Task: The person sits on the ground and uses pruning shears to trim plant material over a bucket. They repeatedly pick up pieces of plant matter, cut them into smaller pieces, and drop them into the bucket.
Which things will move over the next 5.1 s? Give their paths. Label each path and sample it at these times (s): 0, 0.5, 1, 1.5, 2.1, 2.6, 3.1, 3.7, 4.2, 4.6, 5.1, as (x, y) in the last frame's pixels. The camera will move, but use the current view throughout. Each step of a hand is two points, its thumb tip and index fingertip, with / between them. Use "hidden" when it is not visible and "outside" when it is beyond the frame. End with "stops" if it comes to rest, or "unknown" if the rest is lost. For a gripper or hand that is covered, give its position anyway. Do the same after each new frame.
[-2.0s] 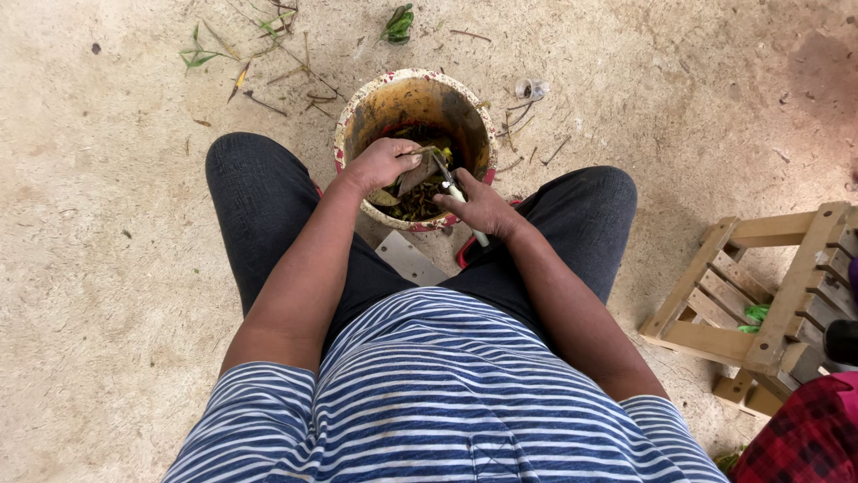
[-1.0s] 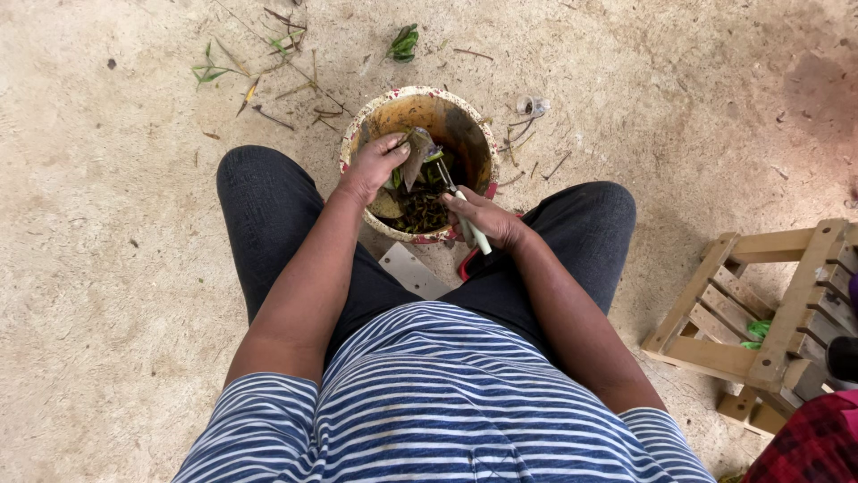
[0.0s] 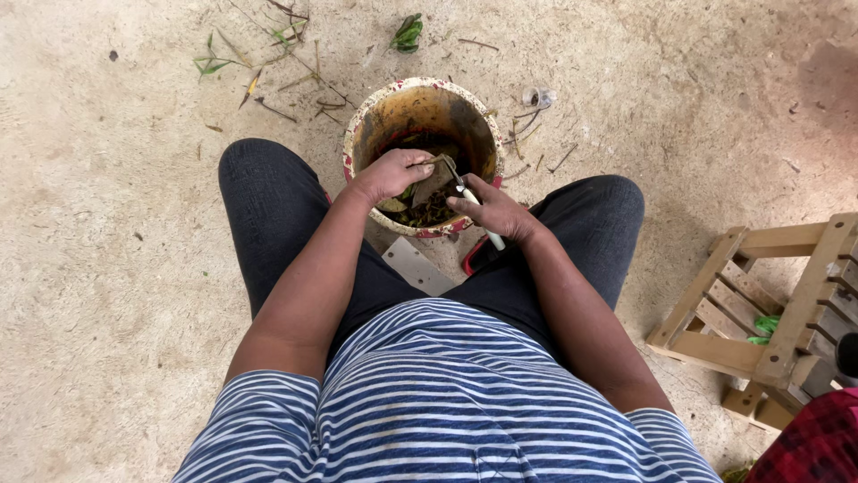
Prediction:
bunch of leaves and stems: (429, 176) (426, 168) (430, 168) (430, 170) (430, 184) (422, 158) (431, 165) (427, 170) (428, 168) (420, 165) (424, 176)
left hand: (431, 171)/(437, 170) (425, 163)/(429, 156) (434, 165)/(431, 154) (431, 164)/(431, 153) (436, 180)/(436, 171) (420, 150)/(420, 142) (429, 160)/(427, 149) (430, 168)/(420, 164) (423, 164)/(419, 154) (419, 154)/(421, 148) (427, 167)/(431, 167)
right hand: (445, 201)/(467, 172) (451, 197)/(465, 177) (449, 204)/(465, 173) (450, 198)/(467, 185) (449, 216)/(459, 194) (459, 189)/(463, 190) (454, 187)/(444, 192) (456, 208)/(452, 190) (449, 211)/(448, 201) (447, 211)/(447, 189) (450, 212)/(450, 178)

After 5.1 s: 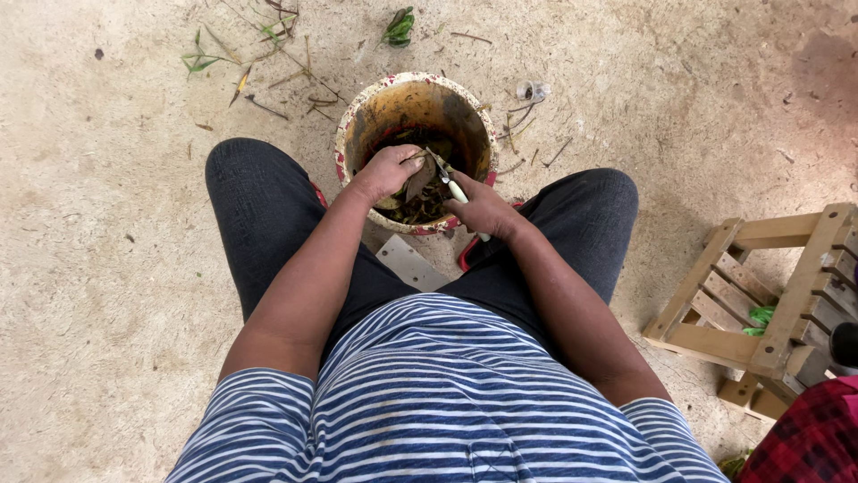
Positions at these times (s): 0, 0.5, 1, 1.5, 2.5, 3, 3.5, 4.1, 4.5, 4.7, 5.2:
bunch of leaves and stems: (420, 170) (408, 150) (423, 160) (419, 155) (419, 159) (425, 168) (420, 157) (428, 162) (431, 154) (430, 150) (427, 168)
left hand: (422, 161)/(427, 161) (405, 136)/(412, 129) (423, 149)/(431, 148) (417, 142)/(422, 133) (419, 148)/(420, 142) (428, 159)/(426, 150) (419, 149)/(415, 138) (432, 153)/(427, 143) (433, 156)/(431, 146) (427, 151)/(429, 145) (426, 162)/(431, 160)
right hand: (446, 206)/(446, 172) (438, 200)/(433, 183) (439, 195)/(437, 184) (436, 201)/(444, 178) (438, 207)/(450, 179) (449, 200)/(456, 181) (443, 203)/(455, 193) (441, 196)/(457, 177) (440, 191)/(446, 185) (439, 186)/(446, 181) (441, 203)/(451, 177)

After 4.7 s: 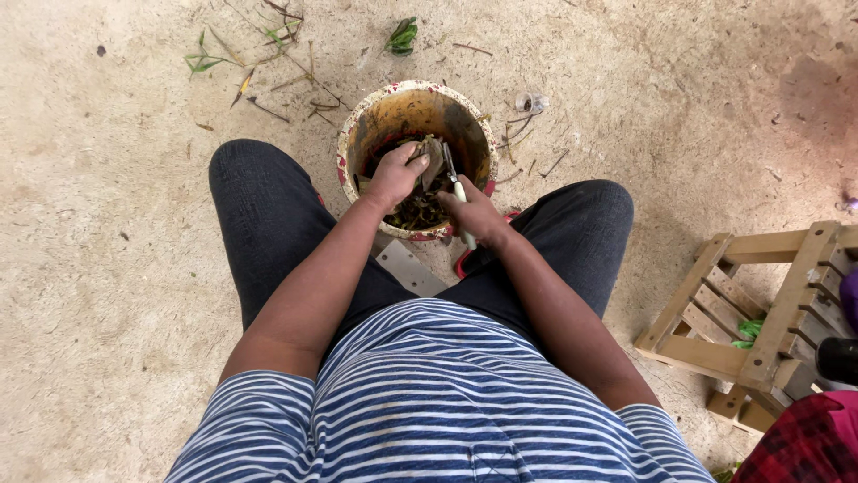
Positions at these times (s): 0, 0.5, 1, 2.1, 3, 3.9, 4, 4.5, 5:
bunch of leaves and stems: (429, 158) (426, 175) (422, 170) (427, 180) (426, 165) (430, 173) (429, 174) (421, 160) (430, 164)
left hand: (427, 159)/(428, 153) (425, 170)/(430, 168) (422, 165)/(424, 164) (427, 178)/(428, 173) (426, 163)/(431, 156) (431, 172)/(432, 159) (429, 171)/(429, 160) (418, 155)/(416, 140) (430, 160)/(433, 148)

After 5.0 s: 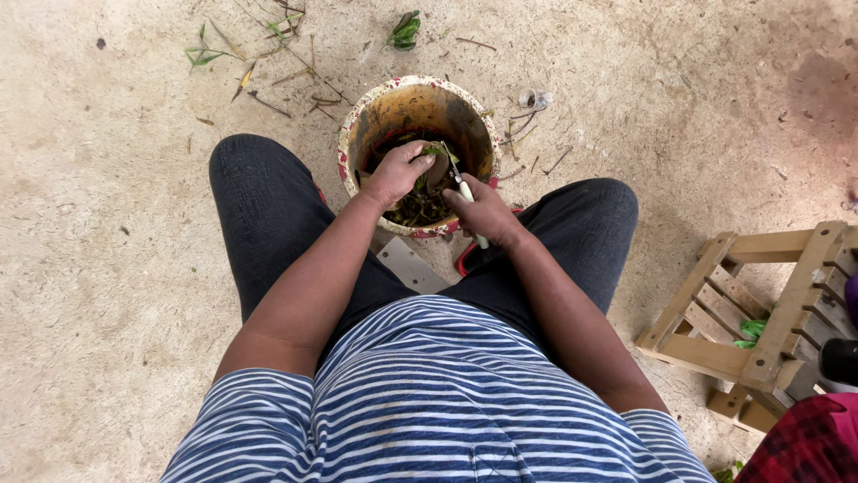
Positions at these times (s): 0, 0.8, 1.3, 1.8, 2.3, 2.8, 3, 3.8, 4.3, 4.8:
left hand: (433, 157)/(435, 145) (438, 171)/(440, 159) (432, 161)/(434, 148) (434, 175)/(435, 166) (425, 165)/(423, 151) (438, 169)/(436, 158) (442, 168)/(436, 151) (428, 156)/(433, 153) (430, 164)/(434, 163) (434, 169)/(441, 170)
right hand: (447, 195)/(450, 186) (449, 208)/(462, 174) (453, 190)/(473, 159) (450, 211)/(464, 182) (456, 212)/(466, 193) (450, 207)/(462, 191) (451, 197)/(466, 185) (447, 201)/(470, 172) (450, 197)/(468, 176) (448, 199)/(464, 176)

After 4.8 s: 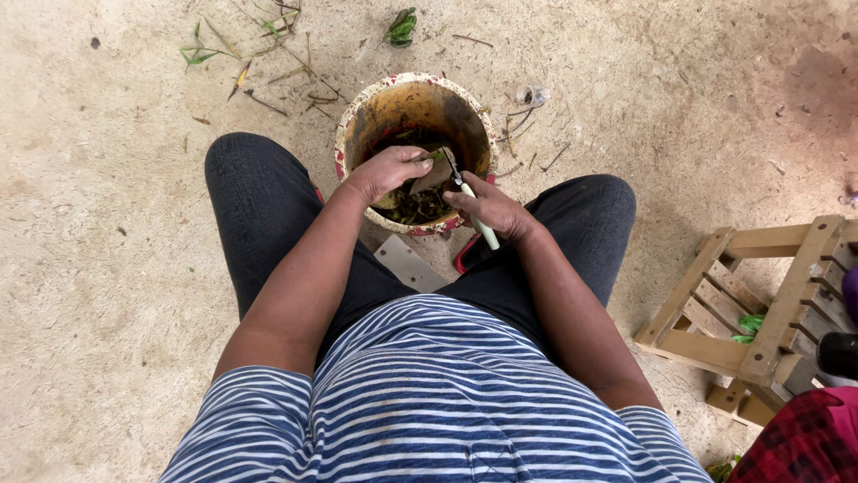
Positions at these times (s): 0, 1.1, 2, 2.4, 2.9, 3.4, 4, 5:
bunch of leaves and stems: (430, 169) (425, 164) (428, 176) (423, 153) (425, 150) (427, 156) (425, 155) (428, 168)
left hand: (431, 165)/(437, 166) (428, 161)/(432, 153) (429, 176)/(434, 164) (419, 148)/(420, 136) (422, 146)/(428, 138) (426, 151)/(430, 144) (423, 149)/(428, 141) (431, 167)/(436, 162)
right hand: (445, 196)/(460, 172) (448, 197)/(458, 181) (450, 201)/(454, 190) (448, 194)/(458, 182) (446, 199)/(463, 172) (445, 196)/(455, 176) stops

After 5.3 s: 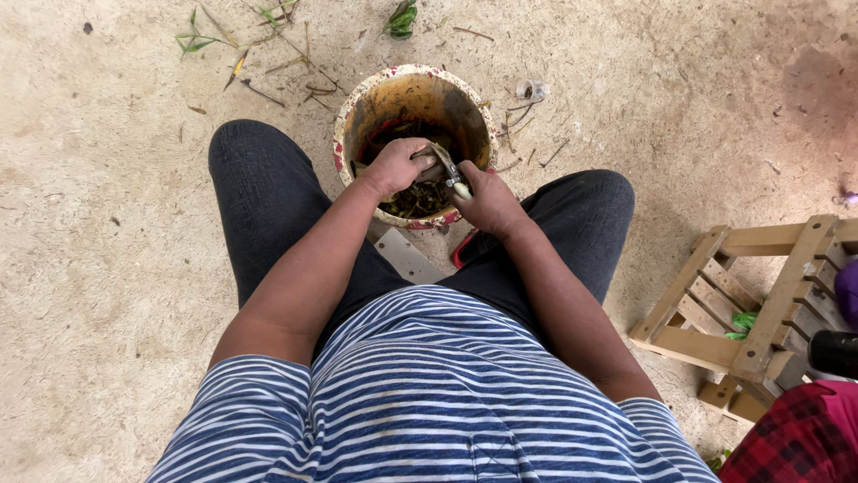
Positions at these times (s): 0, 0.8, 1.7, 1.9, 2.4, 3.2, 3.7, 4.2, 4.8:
bunch of leaves and stems: (428, 161) (429, 150) (427, 144) (427, 144) (427, 146) (426, 157) (430, 164) (419, 146) (426, 154)
left hand: (434, 160)/(438, 156) (429, 145)/(435, 142) (443, 148)/(436, 137) (440, 149)/(432, 140) (429, 141)/(433, 139) (431, 153)/(433, 153) (438, 167)/(443, 160) (421, 142)/(423, 139) (431, 148)/(430, 150)
right hand: (449, 194)/(458, 178) (452, 175)/(439, 179) (443, 192)/(457, 166) (442, 192)/(452, 176) (443, 189)/(459, 162) (445, 193)/(460, 165) (448, 199)/(456, 165) (448, 188)/(453, 184) (442, 190)/(444, 181)

